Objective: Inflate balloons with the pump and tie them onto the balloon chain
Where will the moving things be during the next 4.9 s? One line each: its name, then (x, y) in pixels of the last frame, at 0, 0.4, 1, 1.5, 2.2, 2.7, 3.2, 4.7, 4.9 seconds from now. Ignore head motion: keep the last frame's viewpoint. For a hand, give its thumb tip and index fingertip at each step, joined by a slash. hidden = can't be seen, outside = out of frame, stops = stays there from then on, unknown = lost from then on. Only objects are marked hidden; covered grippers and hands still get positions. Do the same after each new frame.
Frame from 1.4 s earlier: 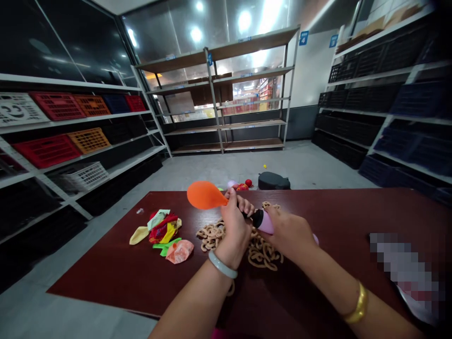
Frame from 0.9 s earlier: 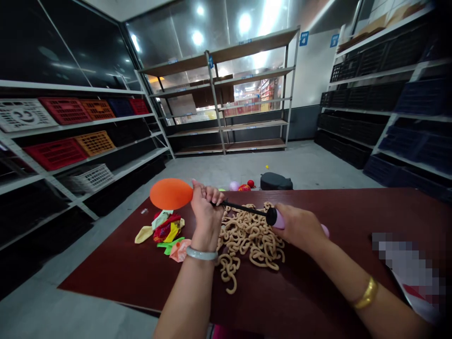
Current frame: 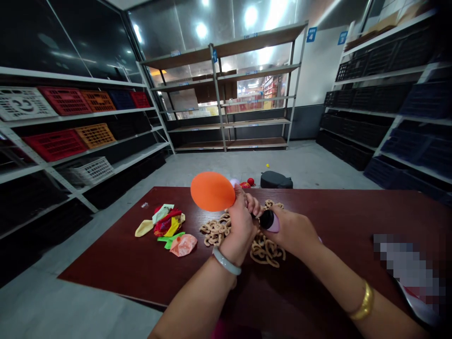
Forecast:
orange balloon: (213, 191) (175, 184) (215, 192) (180, 187) (215, 187) (178, 183) (205, 184) (183, 181) (179, 184)
pink hand pump: (280, 224) (291, 220) (286, 221) (300, 209) (285, 221) (293, 196) (284, 197) (295, 197) (299, 197)
left hand: (234, 184)/(245, 203) (204, 174)/(209, 190) (240, 187)/(251, 205) (208, 176)/(215, 191) (239, 184)/(250, 203) (207, 163)/(215, 176) (235, 170)/(244, 184) (211, 169)/(225, 185) (202, 170)/(217, 184)
right hand: (263, 226)/(268, 211) (274, 222)/(276, 206) (268, 224)/(272, 204) (283, 211)/(289, 199) (267, 221)/(274, 208) (279, 208)/(295, 185) unknown

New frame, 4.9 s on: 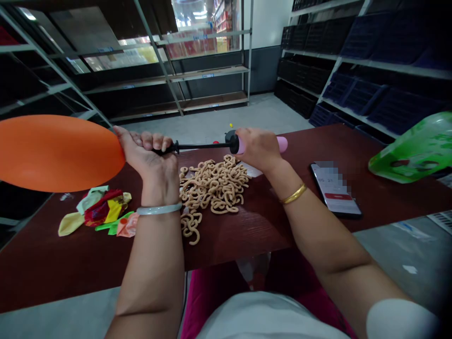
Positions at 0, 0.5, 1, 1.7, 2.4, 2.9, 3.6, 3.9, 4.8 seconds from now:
orange balloon: (56, 153) (118, 142) (79, 151) (124, 147) (74, 156) (135, 146) (124, 145) (125, 140) (120, 146)
pink hand pump: (248, 144) (235, 155) (242, 150) (234, 156) (248, 146) (235, 159) (239, 155) (233, 159) (235, 158)
left hand: (107, 128)/(141, 146) (170, 126)/(192, 148) (129, 127)/(155, 148) (172, 129)/(193, 148) (124, 127)/(151, 147) (172, 133)/(195, 151) (160, 130)/(189, 150) (166, 129)/(189, 150) (168, 128)/(191, 148)
right hand: (234, 151)/(238, 136) (222, 158)/(225, 148) (231, 159)/(233, 144) (221, 162)/(225, 150) (231, 155)/(236, 141) (220, 165)/(226, 152) (223, 160)/(231, 148) (217, 165)/(224, 150) (220, 163)/(226, 149)

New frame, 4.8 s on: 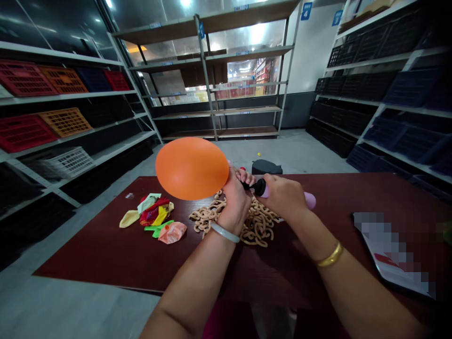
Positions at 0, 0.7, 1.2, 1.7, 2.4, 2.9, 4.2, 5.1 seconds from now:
orange balloon: (192, 169) (155, 169) (189, 171) (141, 168) (187, 155) (148, 166) (189, 165) (158, 170)
pink hand pump: (274, 191) (289, 183) (274, 192) (279, 186) (267, 193) (282, 185) (269, 192) (271, 190)
left hand: (226, 160)/(238, 177) (194, 156)/(201, 171) (225, 160)/(237, 178) (190, 153)/(198, 170) (229, 156)/(234, 176) (195, 155)/(203, 170) (228, 161)/(234, 178) (202, 158)/(215, 174)
right hand: (257, 193)/(263, 180) (270, 186)/(276, 176) (255, 194)/(262, 183) (263, 190)/(269, 179) (250, 196)/(260, 185) (265, 190)/(272, 179) (258, 194)/(265, 183) (260, 191)/(267, 180)

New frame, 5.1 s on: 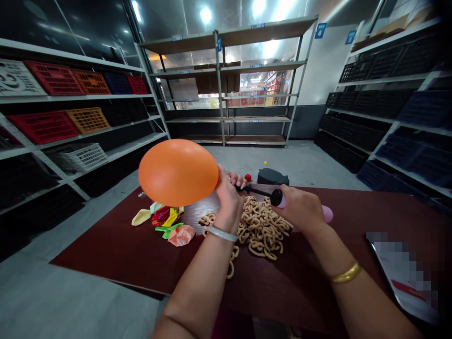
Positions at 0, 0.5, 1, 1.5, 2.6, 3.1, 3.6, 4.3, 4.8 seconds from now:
orange balloon: (179, 172) (208, 176) (167, 171) (205, 177) (219, 154) (282, 160) (308, 154) (247, 148) (231, 154)
pink hand pump: (291, 202) (285, 209) (297, 201) (293, 208) (337, 220) (339, 225) stops
left hand: (220, 164)/(230, 181) (242, 172)/(252, 190) (207, 162)/(216, 177) (239, 171)/(250, 188) (248, 168)/(246, 184) (288, 197)/(284, 212) unknown
right hand: (272, 202)/(280, 191) (266, 207)/(269, 193) (278, 204)/(281, 193) (268, 206)/(269, 187) (303, 206)/(311, 202) unknown

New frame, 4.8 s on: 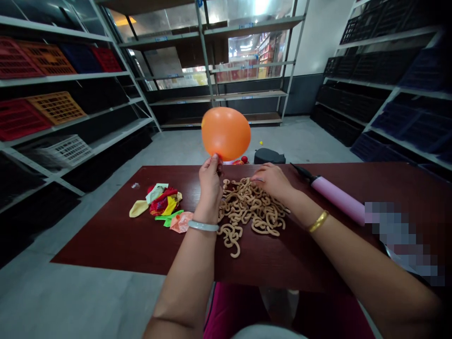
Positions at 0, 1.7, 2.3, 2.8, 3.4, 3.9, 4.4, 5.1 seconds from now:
orange balloon: (226, 134) (245, 142) (242, 138) (268, 139) (258, 155) (257, 147) (257, 145) (257, 140)
tan chain link: hidden (250, 173) (232, 169) (251, 175) (253, 174) (258, 190) (263, 179) (262, 179)
left hand: (217, 154)/(220, 164) (246, 167)/(247, 171) (245, 169)/(239, 174) (261, 176)/(257, 178) (253, 171)/(255, 179) (259, 176)/(261, 180) (261, 174)/(264, 180) (262, 176)/(264, 179)
right hand: (254, 182)/(250, 181) (250, 171)/(252, 172) (248, 168)/(251, 180) (256, 178)/(254, 179) (257, 179)/(254, 182) (263, 175)/(263, 173) (267, 173)/(269, 175) (269, 173)/(269, 175)

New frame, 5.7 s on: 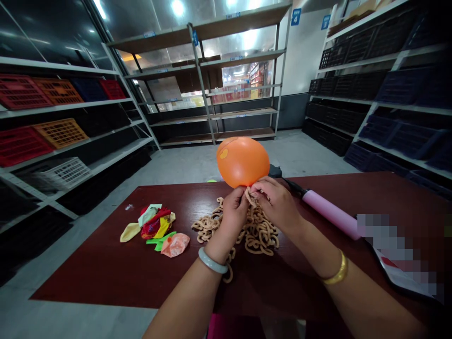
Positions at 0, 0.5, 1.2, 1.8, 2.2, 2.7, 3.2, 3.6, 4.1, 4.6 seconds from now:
orange balloon: (243, 162) (239, 163) (245, 167) (253, 162) (233, 150) hidden hidden hidden hidden hidden
peach patterned balloon: (175, 245) (175, 245) (175, 245) (175, 245) (175, 245) (175, 245) (222, 209) (254, 184) (258, 192) (232, 185)
tan chain link: (250, 197) (250, 200) (268, 193) (254, 174) (246, 164) hidden hidden hidden hidden hidden
left hand: (250, 193)/(253, 197) (249, 197)/(253, 199) (262, 200)/(265, 203) (253, 197)/(254, 199) (244, 193)/(244, 188) (227, 196)/(231, 185) (214, 186)/(210, 175) (256, 195)/(247, 184) (265, 201)/(266, 203) (228, 182)/(230, 182)
right hand: (254, 192)/(252, 195) (252, 195)/(252, 192) (269, 178)/(270, 183) (252, 188)/(253, 189) (244, 161)/(246, 163) unknown

